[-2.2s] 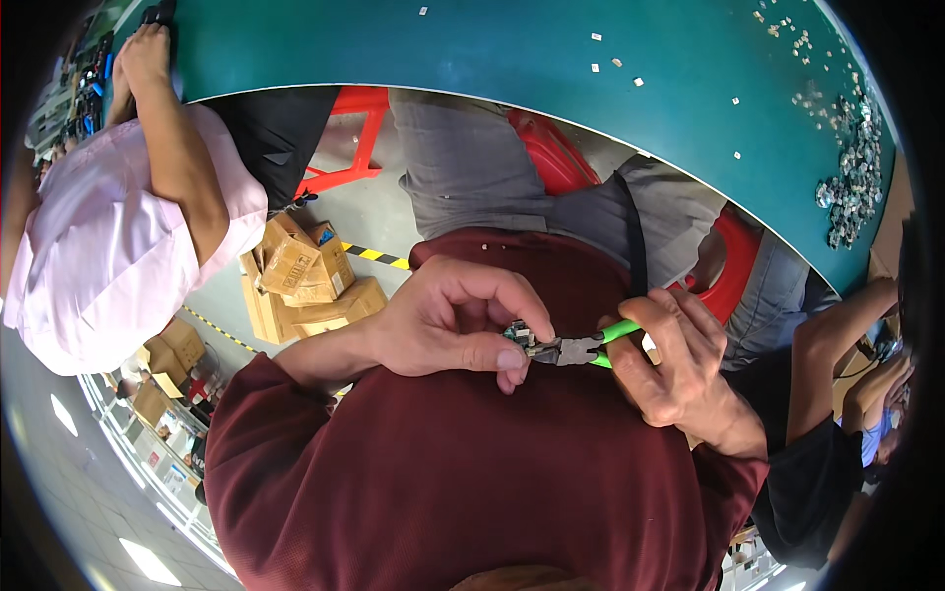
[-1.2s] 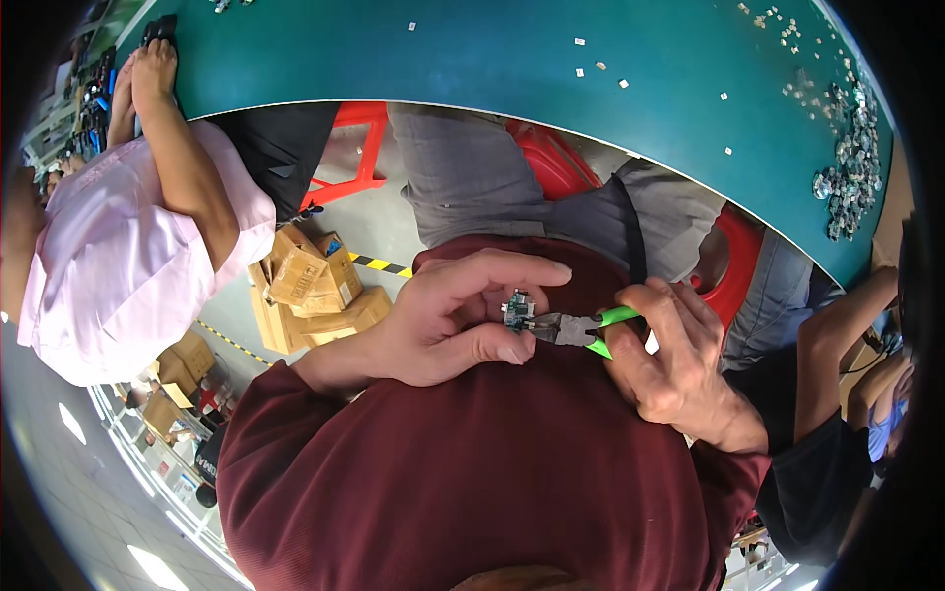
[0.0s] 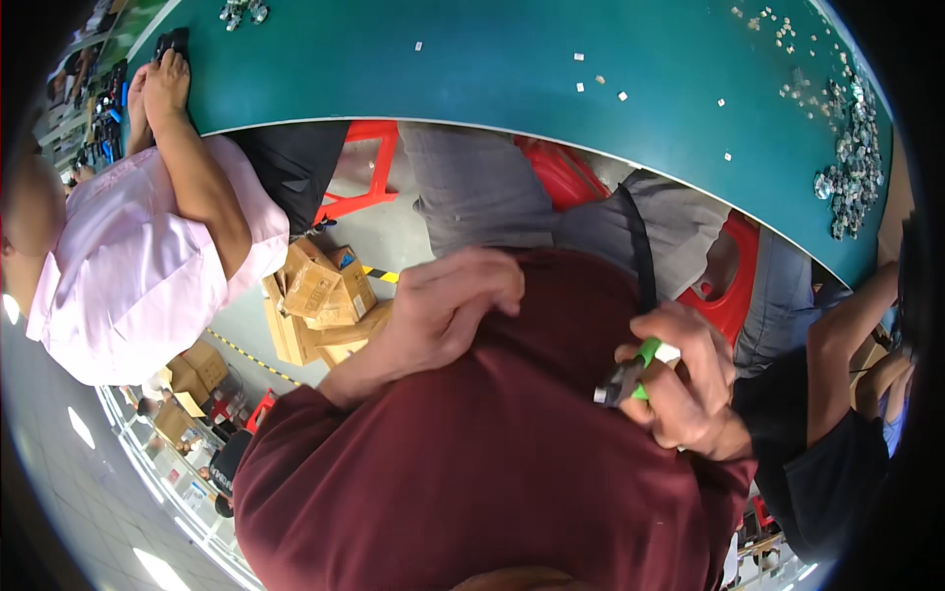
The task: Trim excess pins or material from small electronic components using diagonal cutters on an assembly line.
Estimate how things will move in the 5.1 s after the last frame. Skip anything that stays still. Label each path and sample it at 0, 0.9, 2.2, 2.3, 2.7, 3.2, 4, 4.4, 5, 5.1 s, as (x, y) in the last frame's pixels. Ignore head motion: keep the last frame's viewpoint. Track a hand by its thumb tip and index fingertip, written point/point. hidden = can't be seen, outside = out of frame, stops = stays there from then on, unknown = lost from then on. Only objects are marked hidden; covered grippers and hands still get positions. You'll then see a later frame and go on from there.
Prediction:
green-handled diagonal cutters: (631, 375) (689, 254) (772, 150) (777, 146) (784, 165) (766, 168) (807, 236) (806, 234) (756, 194) (746, 183)
small round circuit board: hidden (800, 80) (800, 80) (800, 80) (800, 80) (800, 81) (793, 239) (779, 310) (714, 268) (698, 258)
left hand: (505, 295)/(524, 290) (526, 194)/(603, 137) (277, 20)/(270, 3) (270, 22)/(260, 5) outside (777, 84)/(792, 67) (737, 233)/(774, 177) (727, 262)/(788, 258) (672, 256)/(709, 205) (666, 247)/(701, 194)
right hand: (617, 357)/(631, 344) (680, 288)/(674, 262) (763, 182)/(779, 151) (764, 179)/(781, 150) (765, 181)/(785, 161) (753, 182)/(777, 166) (752, 239)/(775, 216) (743, 280)/(759, 244) (712, 249)/(702, 226) (699, 235)/(687, 221)

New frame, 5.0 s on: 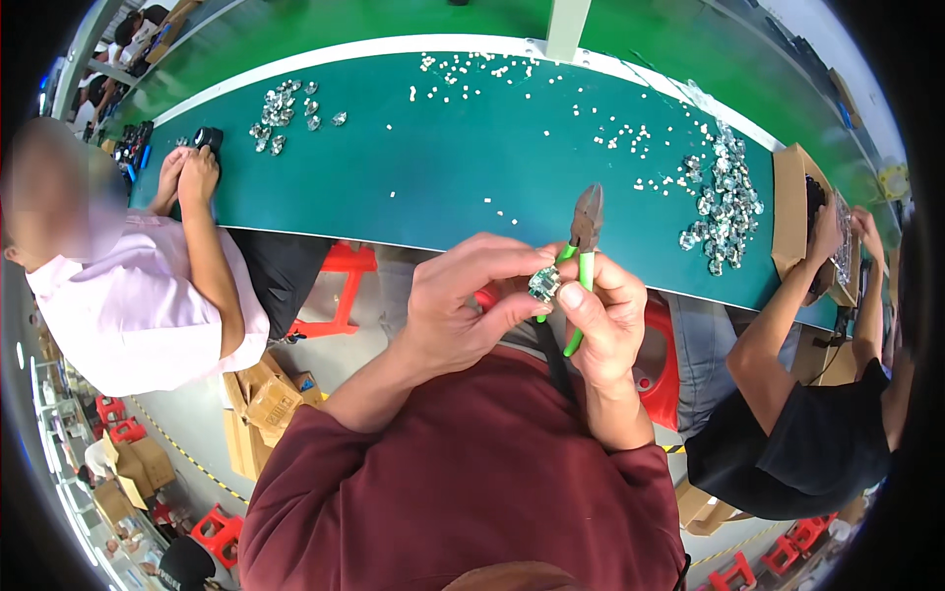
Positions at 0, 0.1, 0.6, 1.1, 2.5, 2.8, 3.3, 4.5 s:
green-handled diagonal cutters: (583, 248) (578, 245) (542, 307) (534, 302) (506, 310) (504, 308) (546, 315) (698, 250)
small round circuit board: (545, 282) (537, 281) (479, 263) (472, 263) (444, 280) (441, 277) hidden (319, 129)
left hand: (541, 301)/(546, 259) (538, 298)/(542, 255) (486, 289)/(490, 238) (475, 285)/(477, 244) (451, 307)/(449, 270) (449, 305)/(447, 268) (426, 281)/(423, 243) (658, 164)/(674, 153)
right hand: (562, 288)/(553, 277) (554, 283)/(546, 278) (544, 335)/(529, 313) (545, 334)/(534, 303) (531, 337)/(530, 311) (527, 337)/(523, 311) (558, 331)/(561, 311) (668, 250)/(675, 243)

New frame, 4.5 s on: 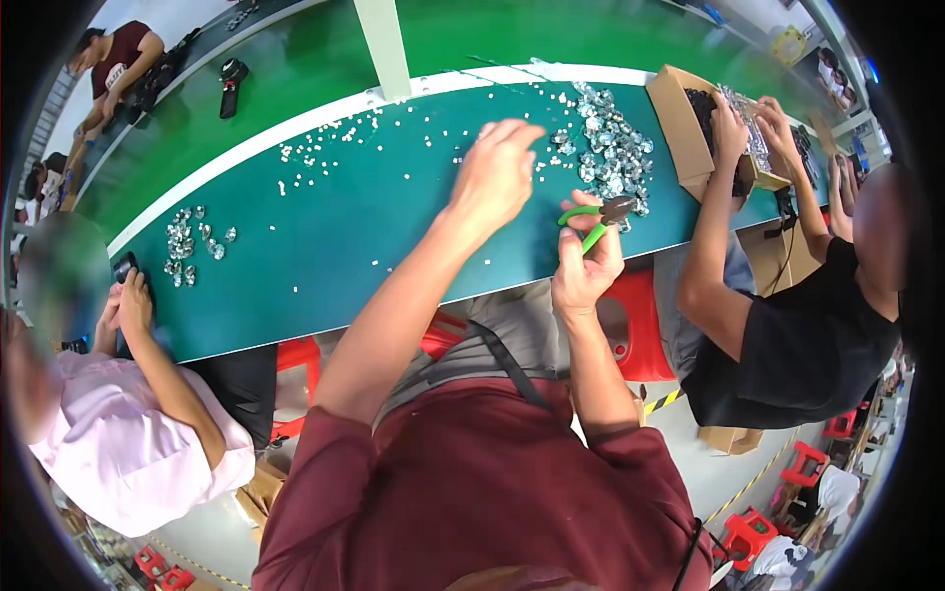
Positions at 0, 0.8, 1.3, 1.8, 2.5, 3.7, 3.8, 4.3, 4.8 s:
green-handled diagonal cutters: (596, 219) (520, 228) (468, 291) (453, 303) (460, 306) (441, 328) (438, 328) (429, 338) (423, 339)
small round circuit board: (560, 139) (472, 256) (388, 285) (365, 305) (380, 315) (360, 322) (356, 323) (343, 343) (338, 343)
left hand: (526, 157)/(538, 138) (468, 268)/(472, 237) (380, 304)/(387, 261) (339, 317)/(368, 277) (359, 324)/(386, 287) (374, 339)/(380, 286) (366, 340)/(377, 293) (358, 362)/(364, 321) (358, 367)/(362, 326)
right hand: (567, 232)/(570, 223) (485, 263)/(486, 244) (455, 306)/(448, 292) (485, 320)/(462, 296) (502, 320)/(476, 297) (470, 349)/(456, 330) (471, 352)/(454, 330) (473, 355)/(444, 332) (473, 357)/(440, 334)

